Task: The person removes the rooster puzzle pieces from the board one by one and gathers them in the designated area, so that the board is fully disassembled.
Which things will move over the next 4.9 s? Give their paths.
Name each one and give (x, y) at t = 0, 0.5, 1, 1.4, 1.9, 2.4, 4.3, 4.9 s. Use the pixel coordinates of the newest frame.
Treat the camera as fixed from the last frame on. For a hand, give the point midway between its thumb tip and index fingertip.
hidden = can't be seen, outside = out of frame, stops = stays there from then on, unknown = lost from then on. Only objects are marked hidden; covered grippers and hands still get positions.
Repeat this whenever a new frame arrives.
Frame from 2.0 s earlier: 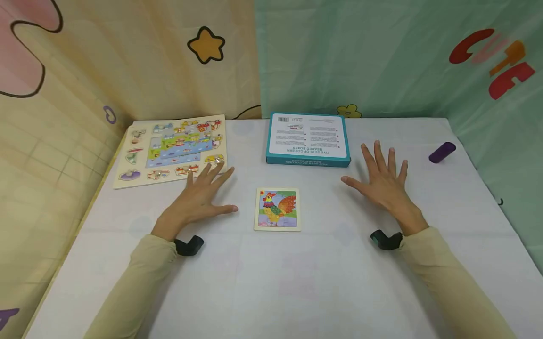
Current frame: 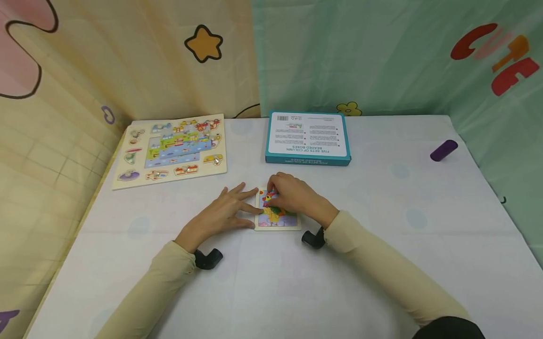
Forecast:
rooster head puzzle piece: (266, 197) (266, 197) (266, 195) (266, 195) (266, 196) (267, 195) (315, 194) (314, 196)
right hand: (266, 199) (265, 199) (265, 198) (265, 192) (265, 193) (266, 191) (315, 190) (308, 190)

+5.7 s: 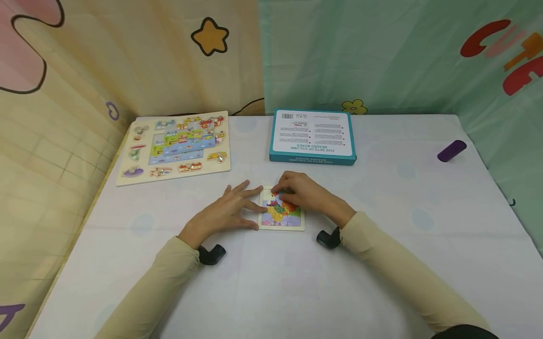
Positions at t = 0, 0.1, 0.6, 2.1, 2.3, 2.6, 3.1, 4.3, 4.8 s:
blue sky puzzle piece: (279, 196) (279, 196) (280, 194) (280, 195) (279, 193) (287, 191) (318, 190) (335, 192) (337, 193)
right hand: (273, 197) (273, 197) (273, 197) (279, 196) (280, 192) (289, 190) (322, 187) (340, 190) (340, 190)

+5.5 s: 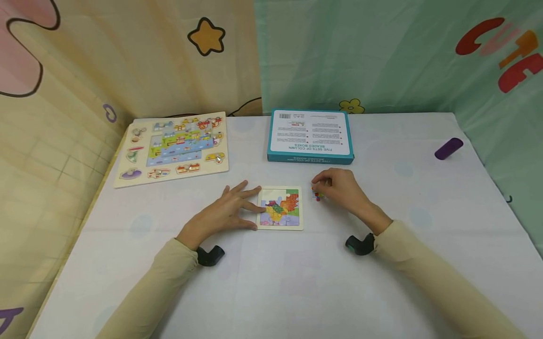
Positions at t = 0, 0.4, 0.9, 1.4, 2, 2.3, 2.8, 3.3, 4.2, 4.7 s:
green and red tail puzzle piece: (292, 195) (292, 195) hidden hidden (291, 193) (292, 193) (293, 192) (306, 192) (353, 192) (355, 192)
right hand: (313, 186) (291, 190) (287, 190) (285, 189) (285, 189) (285, 189) (290, 191) (304, 190) (354, 189) (355, 191)

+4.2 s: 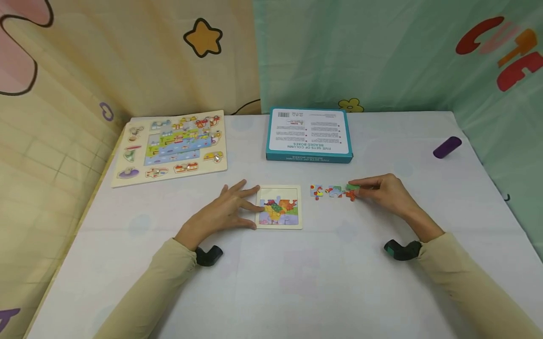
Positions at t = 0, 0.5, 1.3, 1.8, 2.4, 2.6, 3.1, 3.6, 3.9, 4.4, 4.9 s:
right hand: (353, 188) (354, 190) (356, 191) (349, 188) (278, 203) (270, 205) stops

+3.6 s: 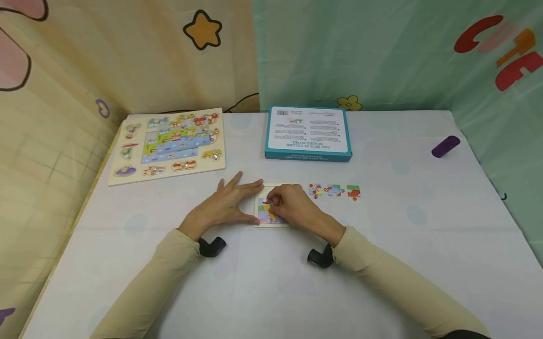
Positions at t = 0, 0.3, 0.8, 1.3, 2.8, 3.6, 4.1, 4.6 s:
rooster chest puzzle piece: (265, 204) (265, 203) (264, 204) (265, 205) (316, 206) stops
right hand: (267, 206) (267, 206) (267, 206) (268, 205) (320, 204) (318, 205) (309, 206) (280, 203)

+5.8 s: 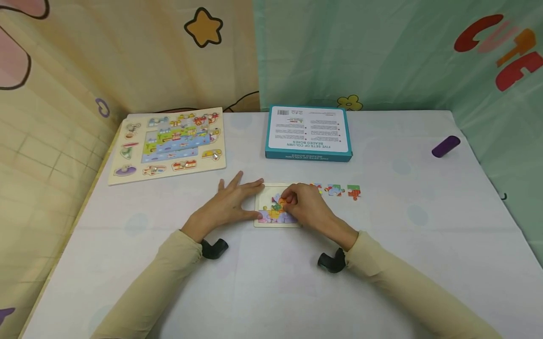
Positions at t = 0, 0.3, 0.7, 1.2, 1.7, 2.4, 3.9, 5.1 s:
rooster wing puzzle piece: (277, 204) (278, 204) (278, 205) (292, 205) (326, 205) (335, 206) (336, 205) hidden
right hand: (282, 204) (281, 203) (281, 202) (296, 202) (333, 202) (341, 201) (339, 200) (293, 207)

